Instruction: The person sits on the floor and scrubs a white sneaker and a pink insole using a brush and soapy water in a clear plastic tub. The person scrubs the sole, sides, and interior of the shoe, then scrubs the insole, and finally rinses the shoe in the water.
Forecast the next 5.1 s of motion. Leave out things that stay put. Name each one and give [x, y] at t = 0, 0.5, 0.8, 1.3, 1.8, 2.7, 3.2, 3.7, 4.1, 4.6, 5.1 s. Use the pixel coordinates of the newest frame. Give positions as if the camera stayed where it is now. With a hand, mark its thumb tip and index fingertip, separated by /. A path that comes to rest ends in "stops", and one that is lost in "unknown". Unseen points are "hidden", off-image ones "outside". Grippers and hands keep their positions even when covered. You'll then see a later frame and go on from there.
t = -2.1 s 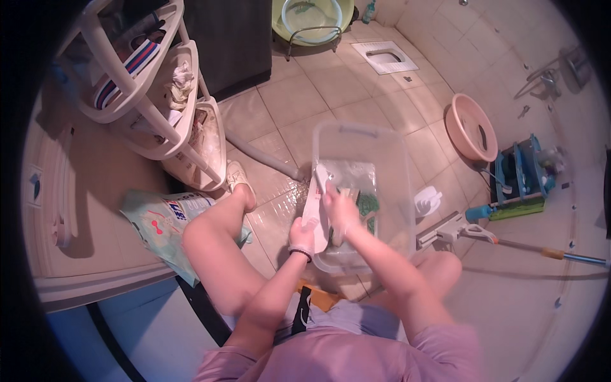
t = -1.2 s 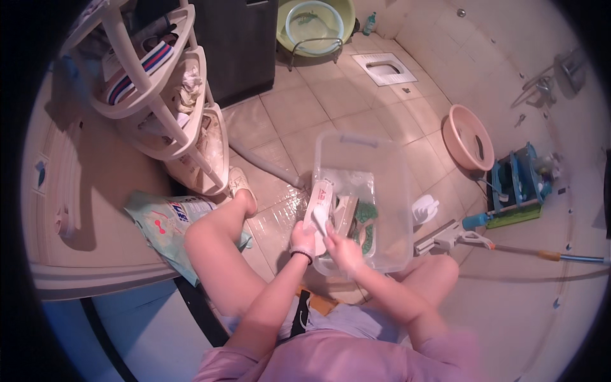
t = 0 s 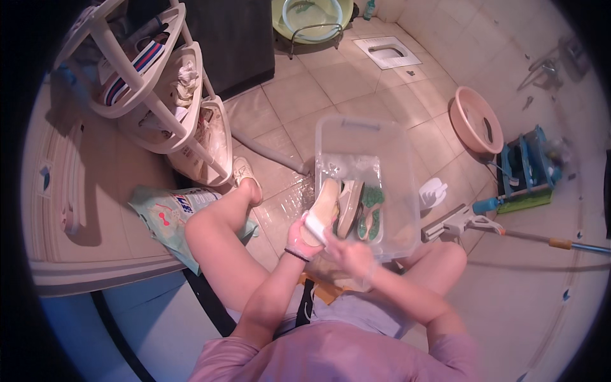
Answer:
white scrub brush: [319, 231] [322, 215] [324, 197] [312, 226] [319, 188] [327, 219] [318, 190] [310, 205] [321, 178] [328, 205] [340, 179]
left hand: [306, 213]/[324, 212] [302, 215]/[320, 209] [301, 221]/[314, 217] [307, 223]/[309, 219] [310, 225]/[311, 221] [307, 227]/[309, 223] [312, 226]/[311, 222] [310, 228]/[309, 221] [310, 229]/[309, 222] [310, 226]/[312, 221] [314, 225]/[315, 219]
right hand: [334, 243]/[331, 228] [334, 230]/[330, 215] [334, 217]/[328, 204] [331, 230]/[324, 219] [330, 208]/[325, 197] [325, 229]/[328, 219] [326, 207]/[327, 201] [324, 199]/[334, 199] [332, 195]/[334, 191] [333, 221]/[337, 210] [335, 200]/[338, 187]

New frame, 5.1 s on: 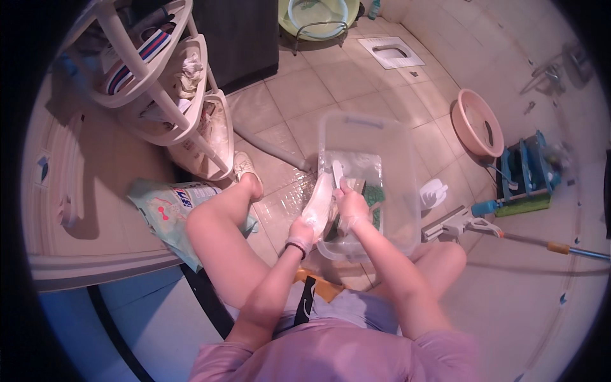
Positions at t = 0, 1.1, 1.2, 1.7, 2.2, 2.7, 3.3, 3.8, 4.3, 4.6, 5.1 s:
pale pink insole: [319, 204] [315, 206] [317, 207] [316, 204] [315, 208] [311, 206] [316, 210] [319, 206] [324, 189] [308, 199] [318, 206]
white scrub brush: [338, 178] [328, 181] [328, 183] [305, 212] [318, 177] [329, 180] [334, 172] [330, 175] [346, 196] [343, 190] [343, 165]
left hand: [311, 224]/[312, 218] [309, 224]/[312, 218] [308, 225]/[311, 219] [307, 227]/[311, 221] [310, 225]/[311, 218] [305, 228]/[308, 220] [311, 220]/[306, 216] [324, 201]/[315, 195] [318, 181]/[315, 176] [295, 202]/[300, 198] [312, 215]/[312, 212]
right hand: [333, 199]/[336, 186] [332, 205]/[331, 193] [331, 198]/[332, 185] [318, 220]/[314, 214] [332, 187]/[328, 182] [329, 195]/[331, 188] [337, 185]/[337, 178] [334, 190]/[336, 188] [334, 207]/[348, 198] [337, 203]/[334, 204] [337, 190]/[337, 178]

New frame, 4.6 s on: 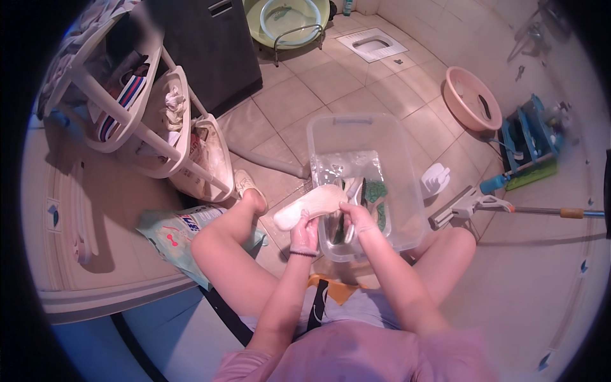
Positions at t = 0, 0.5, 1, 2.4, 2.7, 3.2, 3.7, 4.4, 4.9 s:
pale pink insole: [311, 204] [323, 209] [321, 214] [316, 220] [318, 219] [318, 221] [319, 220] [321, 220] [317, 214]
white scrub brush: [345, 190] [341, 165] [316, 204] [315, 223] [330, 187] [327, 207] [329, 226] [331, 187] [323, 210]
left hand: [299, 209]/[304, 204] [318, 219]/[318, 216] [326, 222]/[318, 220] [322, 230]/[317, 230] [323, 228]/[318, 229] [323, 230]/[320, 229] [323, 230]/[319, 229] [326, 229]/[321, 227] [322, 221]/[318, 218]
right hand: [341, 203]/[339, 205] [339, 191]/[338, 178] [334, 214]/[323, 201] [333, 230]/[325, 221] [344, 201]/[339, 189] [342, 225]/[336, 210] [341, 236]/[338, 221] [335, 205]/[335, 193] [335, 226]/[333, 213]

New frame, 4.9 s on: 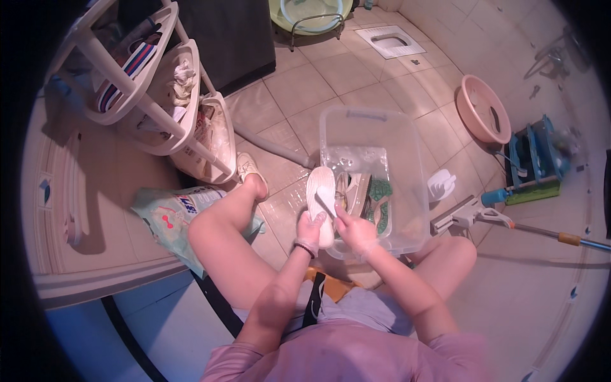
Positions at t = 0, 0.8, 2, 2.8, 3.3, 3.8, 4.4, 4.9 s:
pale pink insole: [321, 206] [320, 204] [324, 203] [322, 204] [324, 202] [327, 203] [329, 197] [320, 197]
white scrub brush: [327, 203] [320, 207] [328, 173] [322, 179] [330, 223] [335, 241] [341, 203] [321, 219]
left hand: [325, 215]/[321, 211] [329, 232]/[322, 223] [335, 232]/[326, 220] [333, 232]/[321, 222] [328, 231]/[321, 219] [326, 227]/[323, 220] [332, 223]/[320, 208] [307, 205]/[328, 203]
right hand: [338, 221]/[337, 207] [335, 212]/[334, 205] [340, 186]/[335, 176] [336, 192]/[328, 180] [341, 241]/[340, 226] [338, 250]/[341, 237] [340, 211]/[331, 212] [328, 236]/[328, 223]

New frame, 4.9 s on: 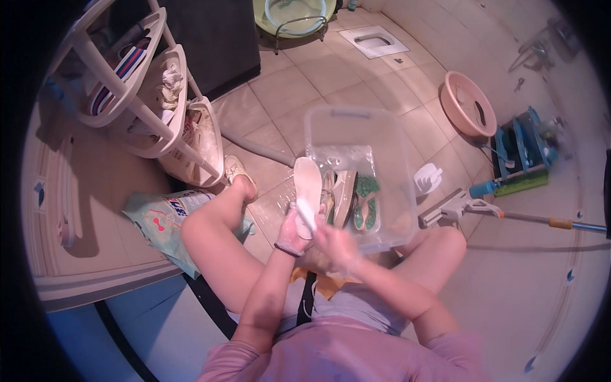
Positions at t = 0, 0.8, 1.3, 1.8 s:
pale pink insole: [307, 195] [305, 207] stops
white scrub brush: [308, 217] [310, 203] [313, 182] [306, 207]
left hand: [295, 203]/[315, 201] [304, 223]/[305, 219] stops
right hand: [317, 233]/[316, 220] [324, 217]/[322, 206] [327, 193]/[325, 184] [322, 214]/[320, 208]

